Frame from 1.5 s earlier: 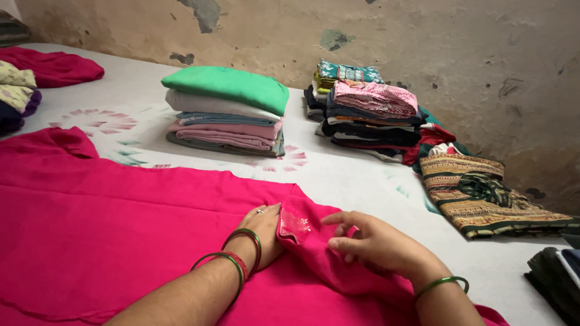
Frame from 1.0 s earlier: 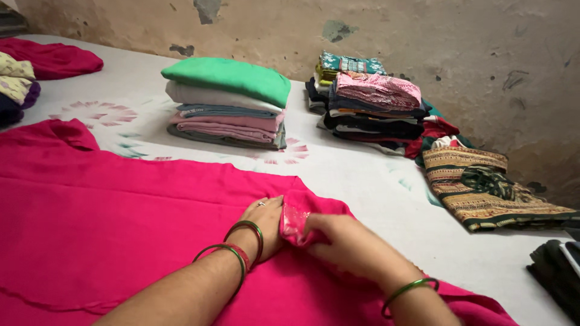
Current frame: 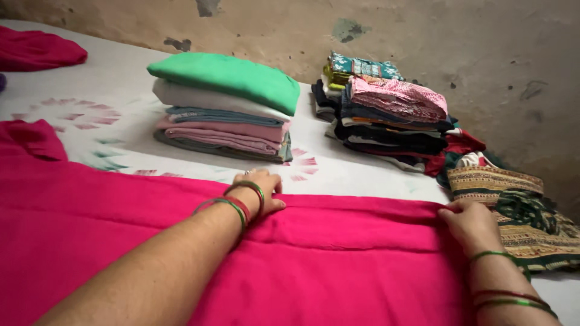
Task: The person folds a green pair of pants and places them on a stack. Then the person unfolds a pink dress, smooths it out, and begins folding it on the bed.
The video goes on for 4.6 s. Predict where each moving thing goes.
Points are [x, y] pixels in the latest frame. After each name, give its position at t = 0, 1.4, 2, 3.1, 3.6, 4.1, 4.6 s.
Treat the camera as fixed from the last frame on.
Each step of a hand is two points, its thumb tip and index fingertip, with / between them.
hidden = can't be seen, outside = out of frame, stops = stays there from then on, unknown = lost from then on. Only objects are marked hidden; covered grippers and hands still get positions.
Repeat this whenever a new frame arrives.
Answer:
bright pink dress: [136, 263] [130, 262] [142, 260] [153, 259] [154, 265] [139, 256] [138, 254]
left hand: [283, 204]/[278, 193] [367, 265]/[354, 220] [365, 262]/[353, 223] [364, 264]/[353, 225] [363, 266]/[353, 225] [366, 273]/[354, 226] [369, 269]/[356, 223]
right hand: [441, 213]/[448, 209] [384, 228]/[388, 206] [461, 231]/[468, 223] [485, 232]/[491, 220] [427, 245]/[429, 227] [456, 227]/[452, 226] [439, 208]/[435, 202]

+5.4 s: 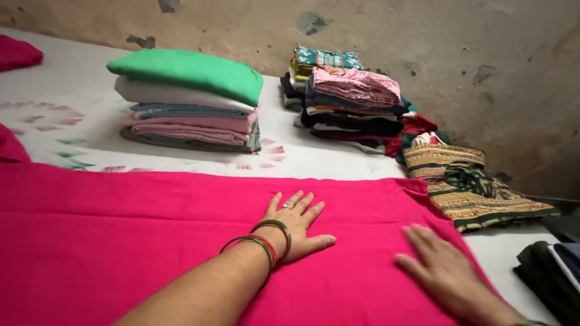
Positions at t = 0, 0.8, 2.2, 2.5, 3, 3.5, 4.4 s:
bright pink dress: [127, 254] [145, 251] [166, 288] [164, 292] [165, 279] [161, 306] [158, 304]
left hand: [334, 242]/[321, 203] [329, 236]/[332, 212] outside outside outside outside outside/[322, 273]
right hand: [401, 262]/[408, 226] [468, 252]/[477, 257] outside outside outside outside [357, 307]/[364, 264]

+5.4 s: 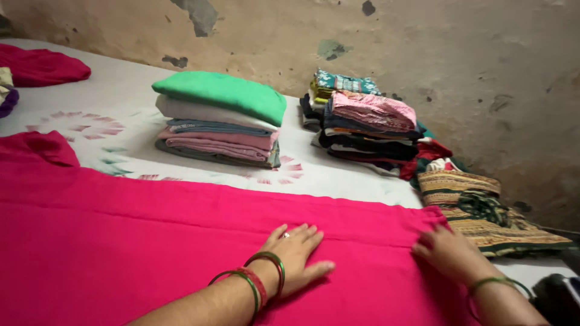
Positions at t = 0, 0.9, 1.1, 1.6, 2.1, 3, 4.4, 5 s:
bright pink dress: [159, 263] [161, 250] [162, 251] [171, 255] [176, 253] [166, 254] [133, 255] [148, 267]
left hand: [329, 268]/[315, 231] [320, 219]/[314, 202] [316, 218]/[315, 205] [316, 189]/[309, 193] [322, 200]/[318, 195] [306, 200]/[300, 188] [263, 221]/[252, 191] [309, 282]/[300, 232]
right hand: [412, 246]/[417, 237] [399, 219]/[407, 214] [398, 220]/[408, 215] [375, 213]/[370, 216] [377, 213]/[372, 215] [375, 219]/[376, 208] [381, 216]/[406, 209] [375, 279]/[383, 245]

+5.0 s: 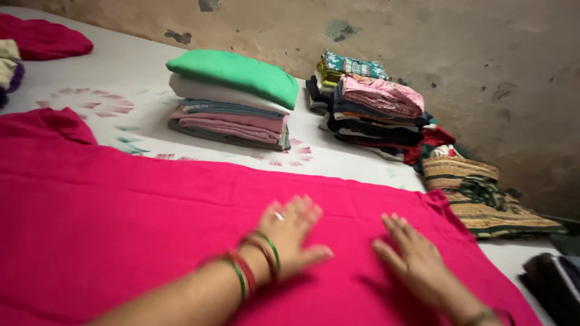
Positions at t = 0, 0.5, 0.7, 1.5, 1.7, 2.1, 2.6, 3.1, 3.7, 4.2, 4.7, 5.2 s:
bright pink dress: [172, 240] [209, 254] [204, 259] [202, 266] [195, 281] [185, 297] [183, 285] [188, 292] [188, 257] [207, 249] [212, 248] [218, 247]
left hand: [325, 252]/[314, 208] outside outside outside outside outside outside outside [140, 248]/[134, 242] [165, 261]/[160, 245] [146, 265]/[149, 236] [192, 294]/[197, 262]
right hand: [383, 251]/[390, 220] outside/[502, 291] outside outside outside outside outside outside [557, 308]/[547, 300] [483, 283]/[489, 276] [488, 285]/[512, 260] [471, 293]/[494, 279]

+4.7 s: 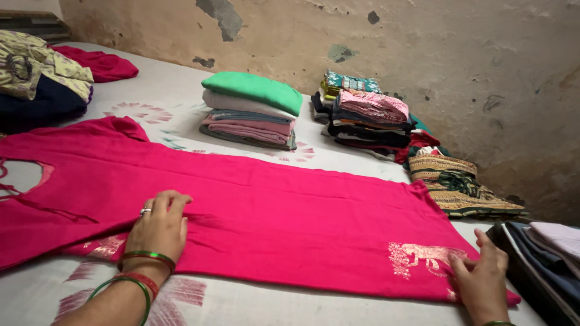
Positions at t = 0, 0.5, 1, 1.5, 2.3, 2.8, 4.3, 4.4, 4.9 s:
bright pink dress: [231, 213] [235, 215] [228, 210] [225, 211] [227, 213] [216, 205] [214, 207] [213, 207] [218, 203]
left hand: [186, 217]/[189, 197] [218, 239]/[221, 220] [216, 235]/[217, 219] [214, 235]/[217, 220] [221, 239]/[221, 226] [137, 242]/[140, 223] [101, 235]/[105, 204] [105, 234]/[106, 204] [109, 238]/[111, 208]
right hand: [454, 256]/[475, 236] [442, 265]/[465, 256] [501, 280]/[493, 267] [517, 300]/[509, 286] [256, 221]/[258, 225] [250, 221]/[261, 204] [246, 228]/[249, 223] [245, 228]/[248, 222] [171, 228]/[180, 209]

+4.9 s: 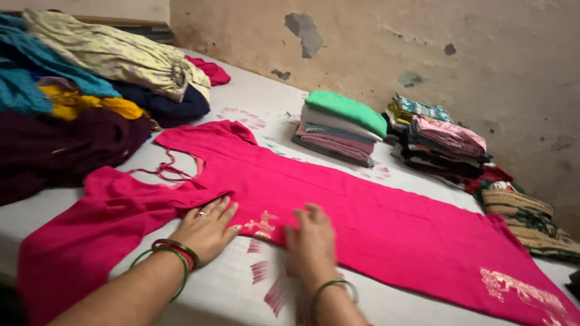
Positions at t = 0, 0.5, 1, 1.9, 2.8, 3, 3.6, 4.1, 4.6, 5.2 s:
bright pink dress: [322, 213] [315, 205] [317, 212] [306, 205] [298, 193] [298, 195] [295, 193] [300, 194] [278, 183] [278, 181]
left hand: [236, 229]/[233, 204] [224, 235]/[218, 211] [159, 256]/[123, 225] [151, 183]/[162, 179] [134, 173]/[121, 174] [133, 174]/[111, 169] [108, 180]/[95, 170] [200, 179]/[197, 178] [195, 185]/[192, 181] [199, 190]/[199, 178]
right hand: [290, 229]/[297, 214] [241, 235]/[243, 230] [243, 238]/[244, 234] [206, 215]/[201, 214] [255, 168]/[252, 175] [242, 180]/[246, 181] [235, 189]/[239, 188] [234, 191]/[239, 189] [208, 167]/[212, 156] [231, 130]/[226, 120]

